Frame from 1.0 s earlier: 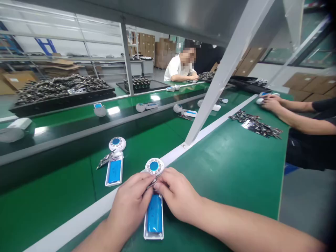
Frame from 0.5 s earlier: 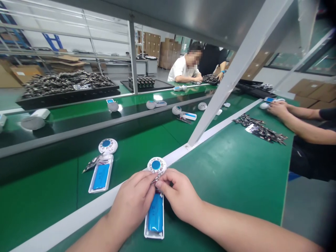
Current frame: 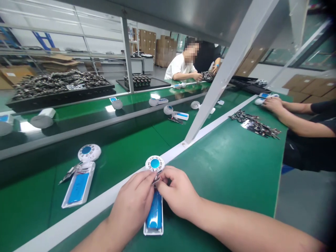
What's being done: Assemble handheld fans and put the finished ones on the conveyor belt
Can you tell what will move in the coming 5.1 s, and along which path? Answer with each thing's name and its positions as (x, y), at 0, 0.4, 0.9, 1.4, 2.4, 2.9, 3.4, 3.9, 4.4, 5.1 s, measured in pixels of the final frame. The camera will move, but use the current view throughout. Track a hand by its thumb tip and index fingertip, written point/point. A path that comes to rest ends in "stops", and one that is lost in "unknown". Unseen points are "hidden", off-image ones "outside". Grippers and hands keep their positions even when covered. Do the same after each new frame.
white handheld fan with blue battery: (154, 196) (157, 195) (159, 192) (64, 159) outside outside outside outside hidden hidden
white handheld fan with blue battery: (176, 113) (176, 113) (176, 113) (176, 113) (137, 133) (145, 184) (148, 200) (155, 197) (156, 195) (176, 189)
left hand: (152, 183)/(156, 174) (150, 183)/(156, 173) (150, 184)/(160, 176) (106, 153)/(96, 141) (133, 159)/(115, 144) (143, 170)/(146, 165) (147, 180)/(148, 172) (149, 181)/(149, 172) (149, 176)/(153, 171) (152, 188)/(160, 174)
right hand: (160, 182)/(162, 188) (158, 180)/(159, 186) (159, 180)/(157, 186) (163, 171)/(163, 172) (144, 139)/(145, 125) (158, 179)/(156, 164) (163, 175)/(160, 175) (162, 174)/(159, 176) (161, 179)/(158, 179) (164, 180)/(166, 188)

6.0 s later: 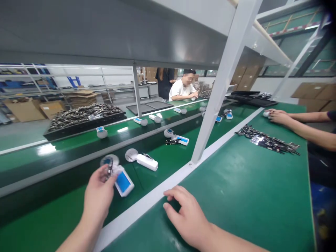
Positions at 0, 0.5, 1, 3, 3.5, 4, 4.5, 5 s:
white handheld fan with blue battery: (118, 176) (83, 176) (83, 176) (83, 176) hidden hidden hidden hidden
white handheld fan with blue battery: (142, 160) (142, 160) (114, 175) (28, 243) (28, 243) (28, 243) hidden hidden
white handheld fan with blue battery: (176, 137) (176, 137) (176, 137) (149, 226) (166, 216) (167, 216) (168, 220) (168, 220)
left hand: (122, 175)/(116, 168) (141, 186)/(146, 171) (143, 194)/(142, 179) (163, 219)/(160, 196) (165, 204)/(155, 190) (162, 207)/(156, 189) (159, 209)/(163, 205) (160, 211)/(163, 204)
right hand: (169, 205)/(164, 198) (166, 216)/(160, 213) (166, 214)/(160, 213) unknown

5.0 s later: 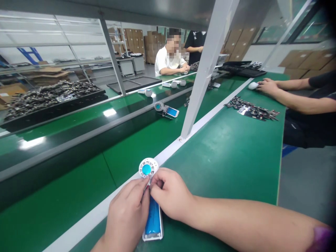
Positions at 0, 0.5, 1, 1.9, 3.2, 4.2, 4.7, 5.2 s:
white handheld fan with blue battery: (151, 199) (151, 199) (150, 198) (72, 162) (15, 193) (15, 193) (15, 193) hidden
white handheld fan with blue battery: (166, 110) (166, 110) (166, 110) (166, 110) (142, 175) (156, 200) (168, 196) (168, 193)
left hand: (147, 187)/(151, 181) (146, 190)/(150, 181) (146, 188)/(151, 180) (86, 160)/(74, 152) (134, 173)/(137, 166) (149, 186)/(154, 181) (150, 190)/(156, 183) (150, 189)/(155, 183)
right hand: (156, 187)/(158, 191) (155, 185)/(155, 190) (154, 184)/(153, 189) (154, 175)/(149, 170) (139, 160)/(145, 157) (156, 184)/(158, 195) (160, 185)/(163, 197) (159, 184)/(156, 189)

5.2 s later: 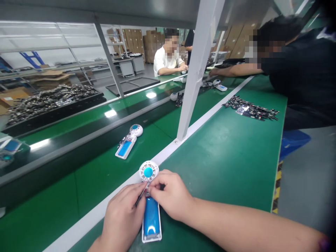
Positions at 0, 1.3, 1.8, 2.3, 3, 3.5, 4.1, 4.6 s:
white handheld fan with blue battery: hidden (174, 101) (162, 107) (146, 116) (153, 200) (150, 201) (150, 203) (153, 201)

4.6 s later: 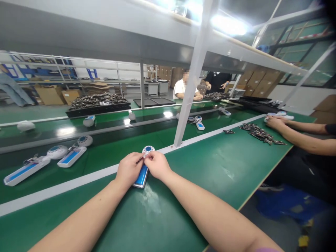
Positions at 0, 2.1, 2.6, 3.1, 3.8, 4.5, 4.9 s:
white handheld fan with blue battery: (143, 168) hidden hidden (78, 148) stops
white handheld fan with blue battery: hidden (170, 117) (158, 120) (142, 123) (143, 167) stops
left hand: (143, 158)/(147, 155) (158, 119)/(156, 120) unknown

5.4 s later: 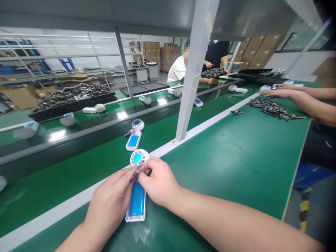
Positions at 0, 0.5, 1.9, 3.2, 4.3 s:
white handheld fan with blue battery: (138, 186) (138, 185) (78, 162) stops
white handheld fan with blue battery: (135, 135) (135, 135) (128, 168) (143, 172) (144, 173)
left hand: (133, 181)/(138, 169) (133, 179)/(142, 169) (121, 168)/(125, 168) (138, 184)/(143, 173) (137, 185)/(145, 185)
right hand: (143, 174)/(141, 177) (141, 172)/(140, 176) (140, 172)/(139, 160) (144, 169)/(147, 158) (147, 169)/(147, 161)

